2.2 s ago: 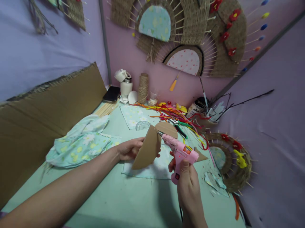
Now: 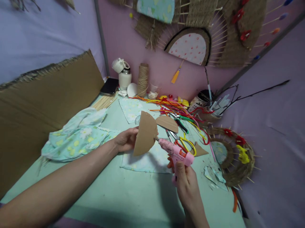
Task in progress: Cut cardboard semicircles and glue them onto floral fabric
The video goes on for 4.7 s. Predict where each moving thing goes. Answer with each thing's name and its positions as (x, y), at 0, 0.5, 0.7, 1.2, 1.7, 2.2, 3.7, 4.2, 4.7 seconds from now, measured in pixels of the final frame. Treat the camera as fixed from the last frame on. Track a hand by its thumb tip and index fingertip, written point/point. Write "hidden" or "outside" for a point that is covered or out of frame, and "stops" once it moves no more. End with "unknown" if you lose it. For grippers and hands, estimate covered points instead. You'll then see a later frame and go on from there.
pink hot glue gun: (177, 154) (176, 157) (176, 158) (174, 159) (171, 162) (172, 165) (175, 164) (177, 162) (177, 162)
cardboard semicircle: (146, 134) (146, 133) (146, 132) (146, 131) (146, 130) (145, 130) (150, 140) (150, 143) (151, 144)
left hand: (140, 131)/(154, 128) (140, 130)/(154, 127) (140, 130)/(153, 127) (139, 128)/(150, 124) (140, 127)/(150, 123) (140, 127)/(150, 123) (145, 141)/(155, 133) (146, 144)/(157, 134) (146, 144)/(156, 136)
right hand: (178, 158)/(167, 165) (176, 161)/(165, 165) (176, 161)/(166, 167) (175, 162)/(167, 175) (171, 168)/(163, 178) (172, 173)/(162, 179) (177, 170)/(164, 175) (177, 168)/(166, 175) (175, 169)/(164, 165)

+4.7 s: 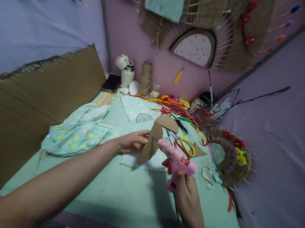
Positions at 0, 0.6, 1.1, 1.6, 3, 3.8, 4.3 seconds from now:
pink hot glue gun: (177, 161) (182, 156) (182, 156) (185, 164) (219, 180) (219, 178) (223, 179)
cardboard semicircle: (152, 142) (152, 145) (152, 145) (149, 136) (155, 153) (153, 152) (156, 155)
left hand: (148, 142)/(157, 135) (148, 145)/(158, 137) (148, 145)/(157, 137) (145, 133)/(156, 130) (150, 160)/(159, 143) (150, 161)/(154, 143) (159, 175)/(164, 141)
right hand: (176, 168)/(164, 164) (186, 163)/(169, 167) (183, 162)/(169, 166) (188, 170)/(172, 167) (217, 179)/(206, 180) (218, 179)/(206, 178) (223, 181)/(206, 178)

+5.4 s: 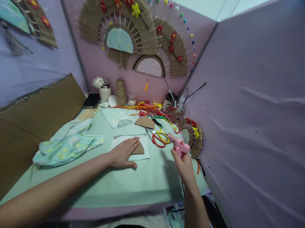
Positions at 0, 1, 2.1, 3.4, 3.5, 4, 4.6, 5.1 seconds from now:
pink hot glue gun: (180, 146) (168, 147) (167, 148) (163, 138) (163, 137) (164, 137) (167, 137) (168, 138)
translucent glue stick: hidden hidden (174, 83) (145, 127) (144, 126) (159, 150) (161, 160) (158, 158)
left hand: (137, 168)/(140, 141) (169, 105)/(170, 106) (170, 67)/(171, 71) (139, 127)/(140, 125) (138, 126)/(140, 125) (161, 160)/(152, 165) (164, 169)/(164, 163) (163, 160)/(164, 156)
right hand: (172, 147)/(171, 141) (168, 149)/(167, 148) (167, 150)/(166, 148) (163, 140)/(165, 141) (164, 142)/(165, 141) (164, 140)/(166, 140) (166, 139)/(167, 135) (166, 140)/(168, 137)

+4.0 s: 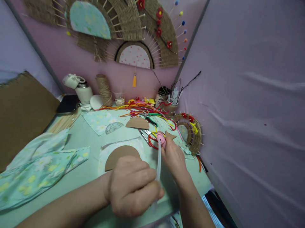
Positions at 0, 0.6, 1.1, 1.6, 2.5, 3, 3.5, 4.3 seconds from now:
pink hot glue gun: (161, 139) (165, 139) (165, 140) (169, 139) (165, 142) (164, 144) (173, 150) (179, 154)
translucent glue stick: (159, 170) (161, 181) (157, 180) (162, 180) (138, 181) (139, 185) (153, 187) (163, 180)
left hand: (164, 186)/(152, 195) (169, 198)/(168, 184) (166, 184)/(166, 175) (170, 190)/(169, 179) (150, 170)/(158, 166) (151, 173)/(157, 167) (151, 171)/(161, 161) (122, 154)/(127, 150)
right hand: (161, 143)/(163, 143) (164, 142)/(165, 137) (164, 142)/(165, 139) (167, 142)/(168, 140) (167, 149)/(166, 142) (166, 152)/(166, 144) (175, 156)/(175, 149) (179, 159)/(184, 153)

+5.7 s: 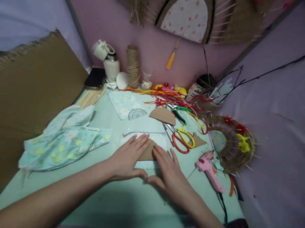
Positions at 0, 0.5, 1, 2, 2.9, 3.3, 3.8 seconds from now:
cardboard semicircle: (147, 151) (147, 151) (147, 147) (146, 151) (147, 150) (145, 144) (147, 142)
small floral fabric rectangle: (146, 147) (144, 151) (146, 146) (148, 146) (148, 145) (147, 138) (146, 140)
left hand: (148, 178)/(152, 141) (132, 135)/(128, 132) (137, 133)/(135, 130) (139, 145)/(140, 127) (143, 149)/(143, 148) (140, 144)/(139, 141) (139, 151)/(145, 141)
right hand: (146, 178)/(152, 150) (162, 137)/(164, 137) (170, 132)/(167, 132) (156, 149)/(150, 142) (154, 147)/(154, 146) (152, 147)/(152, 142) (154, 145)/(153, 140)

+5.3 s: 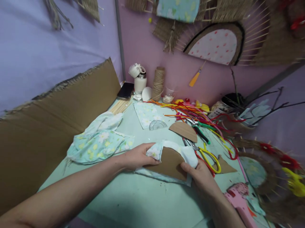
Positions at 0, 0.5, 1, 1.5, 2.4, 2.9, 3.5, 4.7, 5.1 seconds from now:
cardboard semicircle: (169, 163) (167, 156) (167, 156) (126, 110) (122, 116) stops
cardboard semicircle: (184, 131) (184, 131) (184, 131) (184, 131) (184, 131) (184, 131) (191, 132) (201, 142) (204, 141)
small floral fabric rectangle: (169, 159) (169, 153) (170, 154) (127, 119) (130, 121) stops
small floral fabric rectangle: (148, 114) (148, 114) (148, 114) (148, 114) (148, 114) (148, 114) (148, 114) (153, 115) (155, 122)
clear plastic protractor: (158, 125) (158, 125) (158, 125) (158, 125) (164, 122) (174, 100) hidden hidden hidden
left hand: (160, 164)/(165, 152) (159, 160)/(166, 148) (161, 159)/(166, 147) (123, 111)/(117, 104) (159, 121)/(160, 119) (172, 105)/(174, 105) (186, 139)/(189, 124) (163, 132)/(162, 127) (156, 137)/(157, 139)
right hand: (179, 161)/(174, 156) (177, 161)/(174, 161) (178, 160)/(177, 162) (183, 156)/(177, 152) (182, 156)/(178, 154) (179, 159)/(174, 157) (179, 159)/(175, 156) (206, 148)/(203, 145) (208, 148)/(205, 144)

